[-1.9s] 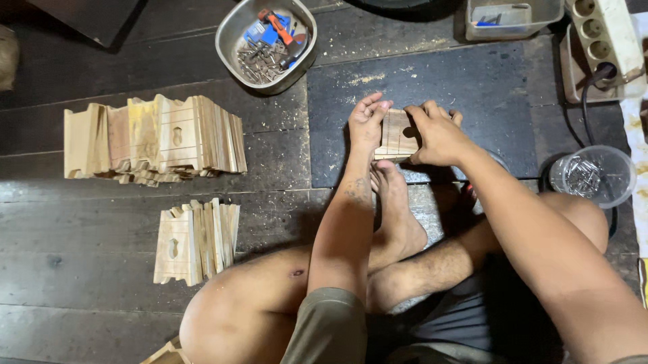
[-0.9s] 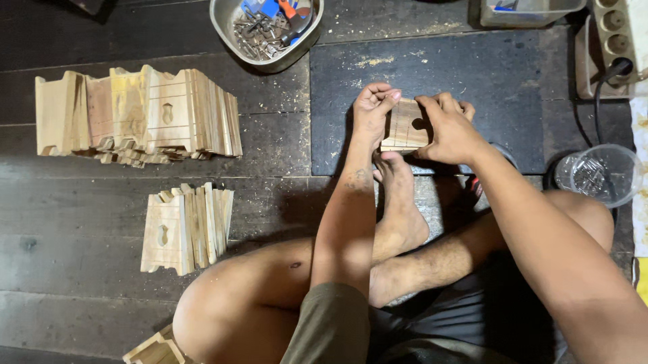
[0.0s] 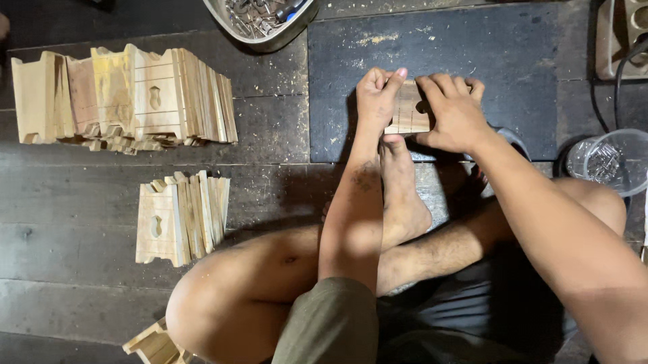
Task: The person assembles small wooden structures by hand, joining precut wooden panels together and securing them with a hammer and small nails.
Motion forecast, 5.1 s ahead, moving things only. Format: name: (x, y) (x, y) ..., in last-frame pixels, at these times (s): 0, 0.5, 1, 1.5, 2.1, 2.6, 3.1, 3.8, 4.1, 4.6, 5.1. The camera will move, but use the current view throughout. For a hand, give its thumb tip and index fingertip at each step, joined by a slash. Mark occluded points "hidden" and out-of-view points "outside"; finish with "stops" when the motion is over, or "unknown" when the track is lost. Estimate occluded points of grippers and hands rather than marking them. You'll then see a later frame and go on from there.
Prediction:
wooden box with keyhole cutouts: (412, 108) (428, 107) (428, 106) (429, 108) (431, 108) (432, 106) (425, 98) (434, 93) (434, 105) (432, 100) (429, 93)
claw hammer with red and black handle: (488, 167) (488, 167) (488, 167) (488, 167) (488, 167) (488, 167) (488, 167) (488, 167) (488, 167) (506, 148) (458, 138)
small nail: hidden hidden hidden hidden (612, 160) (521, 142) (415, 121) hidden hidden hidden hidden
right hand: (415, 141)/(420, 79) (611, 119)/(625, 112) (589, 163)/(598, 166) (621, 144)/(630, 154) (614, 169)/(619, 166) (533, 130)/(535, 121) (420, 119)/(421, 102) (416, 124)/(409, 118) (456, 141)/(493, 131) (485, 166)/(508, 137) (448, 164)/(460, 123)

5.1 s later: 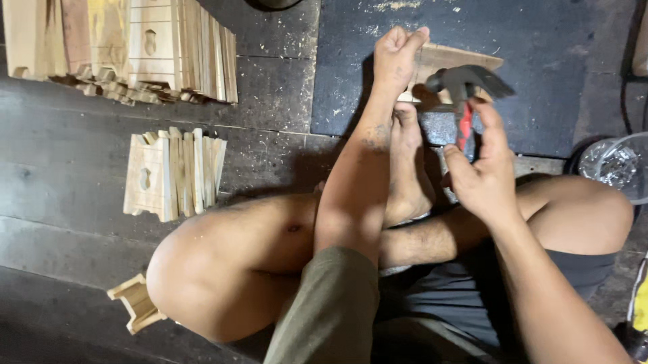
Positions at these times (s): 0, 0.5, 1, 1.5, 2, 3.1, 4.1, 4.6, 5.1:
wooden box with keyhole cutouts: (443, 69) (440, 70) (442, 58) (450, 67) (444, 72) (430, 66) (485, 57) (452, 69) (448, 60)
claw hammer with red and black handle: (465, 113) (482, 112) (482, 111) (450, 112) (439, 118) (542, 124) (497, 118) stops
left hand: (424, 30)/(396, 50) (422, 27)/(397, 49) (424, 15)/(401, 39) (422, 31)/(408, 47) (414, 33)/(394, 54) (404, 74)/(413, 18) (431, 77)/(452, 75) (418, 102)/(424, 89) (417, 101)/(426, 88)
right hand: (452, 146)/(471, 101) (462, 148)/(495, 103) (464, 146)/(491, 104) (437, 148)/(446, 106) (430, 150)/(436, 104) (527, 128)/(549, 112) (535, 138)/(552, 115) (484, 153)/(525, 93) (419, 115)/(435, 53)

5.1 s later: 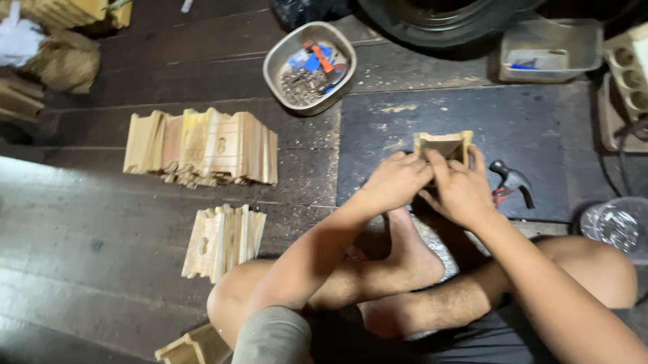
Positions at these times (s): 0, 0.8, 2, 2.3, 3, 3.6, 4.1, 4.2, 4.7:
wooden box with keyhole cutouts: (442, 154) (438, 160) (488, 202) (481, 220) (361, 217) (349, 195) (400, 165) (404, 161) (413, 151)
left hand: (423, 184)/(428, 174) (417, 195)/(403, 136) (479, 275)/(485, 279) (474, 283)/(486, 307) (342, 252)/(326, 204) (358, 221)/(343, 165) (404, 158)/(399, 143) (411, 156)/(405, 140) (420, 168)/(414, 159)
right hand: (426, 195)/(431, 150) (489, 221)/(508, 191) (550, 276)/(534, 186) (503, 280)/(522, 199) (386, 219)/(386, 194) (365, 205)/(373, 188) (422, 146)/(446, 142) (426, 142)/(448, 144) (430, 171)/(447, 150)

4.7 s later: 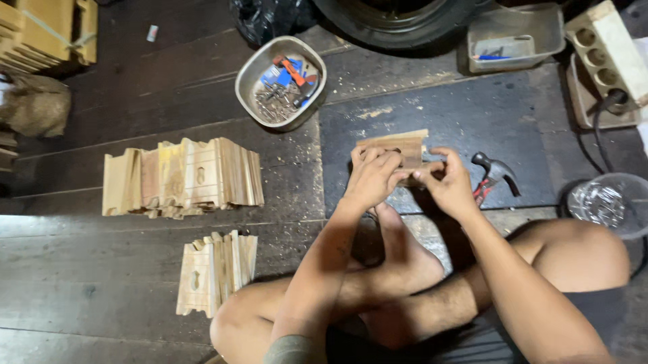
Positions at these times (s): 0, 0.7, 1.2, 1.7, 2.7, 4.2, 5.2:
wooden box with keyhole cutouts: (397, 157) (421, 161) (438, 179) (437, 180) (426, 183) (442, 181) (435, 183)
claw hammer with red and black handle: (487, 184) (487, 184) (487, 184) (487, 184) (487, 184) (480, 197) (448, 175)
left hand: (406, 174)/(399, 165) (386, 178)/(388, 163) (393, 172)/(406, 157) (395, 169)/(402, 167) (401, 170)/(398, 168) (399, 172)/(399, 170) (396, 172)/(397, 171)
right hand: (416, 175)/(431, 152) (619, 207)/(630, 175) (600, 212)/(607, 208) (612, 209)/(613, 207) (428, 166)/(428, 163) (482, 201)/(489, 204) (453, 202)/(449, 162)

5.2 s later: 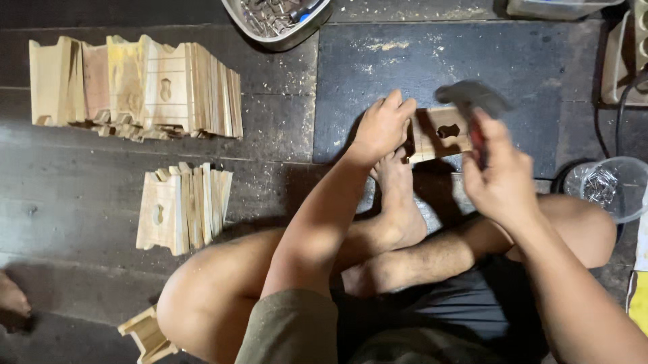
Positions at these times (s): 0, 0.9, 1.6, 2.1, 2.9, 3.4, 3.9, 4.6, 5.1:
wooden box with keyhole cutouts: (443, 133) (442, 130) (440, 137) (441, 129) (455, 129) (452, 132) (448, 126) (450, 130) (456, 127)
claw hammer with red and black handle: (475, 126) (459, 133) (462, 136) (471, 132) (449, 138) (454, 139) (463, 138) (463, 143) (443, 139)
left hand: (402, 116)/(404, 115) (405, 115)/(406, 110) (407, 119)/(409, 118) (411, 111)/(407, 111) (414, 118)/(426, 111) (418, 115)/(420, 116) (423, 113)/(423, 112) (416, 114)/(421, 114) (418, 119)/(417, 114)
right hand: (470, 158)/(478, 111) (460, 164)/(459, 127) (463, 167)/(461, 122) (466, 160)/(477, 122) (449, 160)/(442, 133) (453, 164)/(452, 146) (459, 161)/(459, 134) (459, 171)/(463, 151) (446, 165)/(442, 134)

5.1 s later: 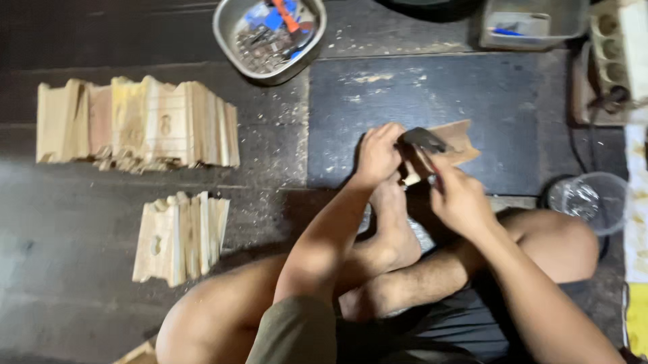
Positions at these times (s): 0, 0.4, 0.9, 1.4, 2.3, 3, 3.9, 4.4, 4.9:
wooden box with keyhole cutouts: (439, 150) (430, 152) (425, 150) (431, 145) (411, 143) (410, 141) (408, 131) (411, 126) (415, 135)
claw hammer with red and black handle: (428, 162) (445, 161) (475, 177) (508, 185) (455, 151) (464, 150) (491, 149) stops
left hand: (404, 143)/(403, 139) (401, 143)/(401, 141) (383, 150)/(403, 134) (445, 151)/(395, 119) (434, 165)/(399, 113) (433, 164)/(398, 109) (404, 161)/(427, 134) (416, 154)/(406, 127) (412, 164)/(406, 134)
right hand: (432, 186)/(426, 157) (440, 184)/(443, 155) (468, 206)/(478, 169) (493, 213)/(513, 176) (461, 179)/(450, 137) (467, 176)/(461, 137) (524, 171)/(530, 157) unknown

